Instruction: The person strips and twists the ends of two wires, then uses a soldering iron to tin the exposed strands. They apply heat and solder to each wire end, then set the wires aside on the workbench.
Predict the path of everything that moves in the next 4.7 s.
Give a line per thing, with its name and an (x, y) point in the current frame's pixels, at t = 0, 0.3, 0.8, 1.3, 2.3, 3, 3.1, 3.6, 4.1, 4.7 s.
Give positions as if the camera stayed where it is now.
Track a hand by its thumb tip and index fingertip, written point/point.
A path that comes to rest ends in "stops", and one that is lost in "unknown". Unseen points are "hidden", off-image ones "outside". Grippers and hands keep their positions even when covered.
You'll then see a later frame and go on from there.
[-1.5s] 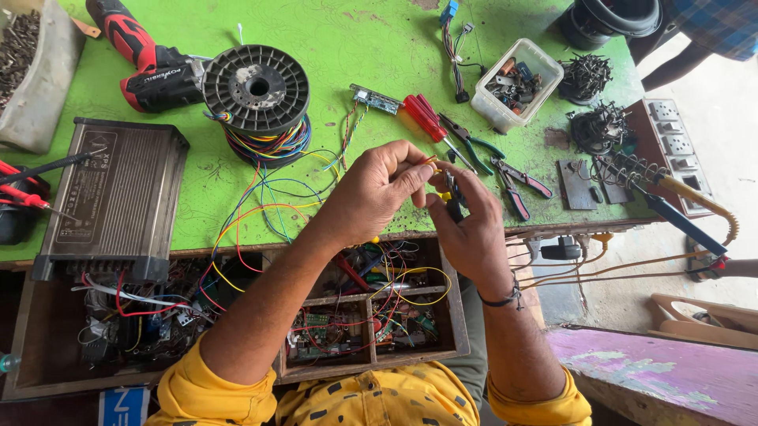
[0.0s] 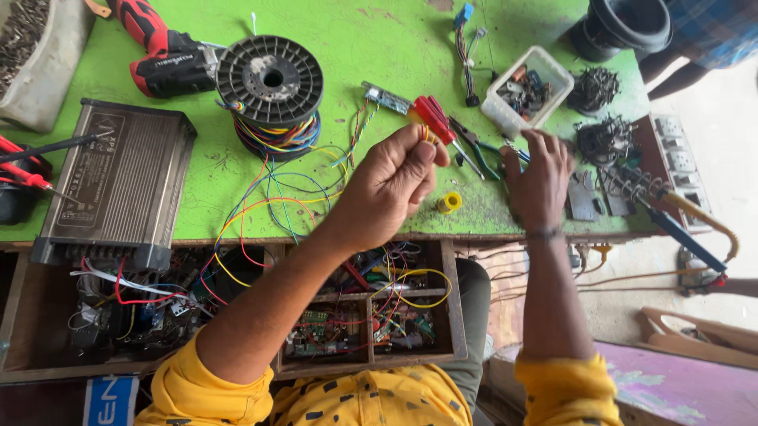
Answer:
twisted red and yellow wires with plugs: (428, 135) (414, 168) (423, 138) (354, 101) stops
left hand: (433, 145)/(444, 164) (396, 42)/(417, 46) (373, 76)/(366, 54) (375, 183)/(356, 161) (344, 195)/(332, 200) (336, 418)/outside (346, 422)/outside (350, 417)/outside (368, 403)/outside (362, 410)/outside
right hand: (500, 150)/(519, 133) (421, 223)/(402, 207) (464, 191)/(446, 192) (363, 125)/(377, 108) (409, 230)/(407, 227) (337, 364)/(343, 374) (345, 369)/(348, 381) (346, 357)/(352, 384) (358, 343)/(346, 340) (354, 348)/(340, 343)

